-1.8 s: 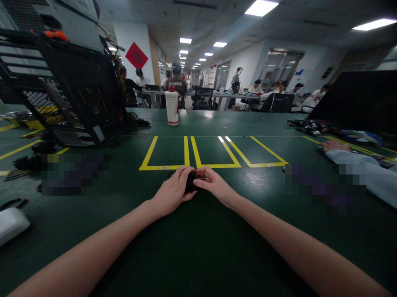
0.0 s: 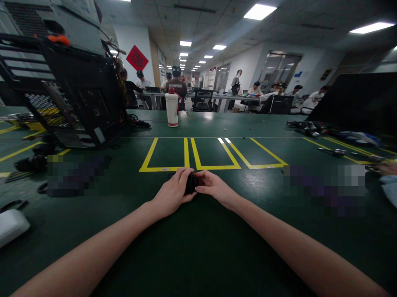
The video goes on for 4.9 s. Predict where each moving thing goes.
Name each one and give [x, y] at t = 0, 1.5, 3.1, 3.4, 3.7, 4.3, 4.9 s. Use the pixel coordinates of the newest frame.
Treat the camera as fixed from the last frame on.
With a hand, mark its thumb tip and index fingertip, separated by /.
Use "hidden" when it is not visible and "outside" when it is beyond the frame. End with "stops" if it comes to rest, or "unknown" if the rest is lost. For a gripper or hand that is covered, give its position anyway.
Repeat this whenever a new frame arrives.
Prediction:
black computer mouse: [190, 184] hidden hidden [119, 229] [180, 177] [185, 180] [182, 183]

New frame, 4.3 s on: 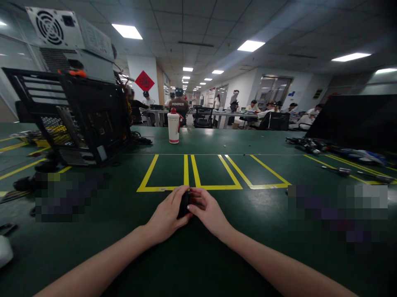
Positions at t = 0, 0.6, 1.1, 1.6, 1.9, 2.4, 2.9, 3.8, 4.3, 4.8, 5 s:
left hand: [189, 213]/[191, 189] [185, 220]/[191, 195] [187, 224]/[189, 192] [190, 223]/[189, 192] [189, 222]/[190, 192] [188, 221]/[190, 193] [187, 221]/[190, 194] stops
right hand: [190, 207]/[189, 191] [190, 208]/[186, 200] [188, 214]/[186, 200] [189, 207]/[187, 202] [188, 208]/[185, 200] [189, 207]/[186, 198] [188, 207]/[187, 201] [187, 213]/[186, 200] [187, 212]/[184, 199] [186, 209]/[185, 199] [185, 219]/[186, 202]

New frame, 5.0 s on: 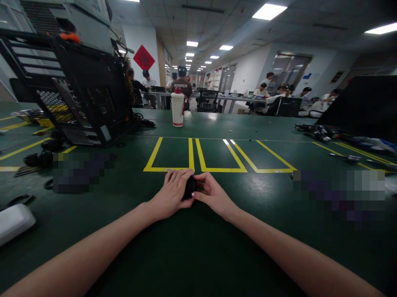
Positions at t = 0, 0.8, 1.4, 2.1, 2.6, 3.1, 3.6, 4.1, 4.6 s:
right hand: [193, 196]/[194, 181] [194, 188]/[194, 180] stops

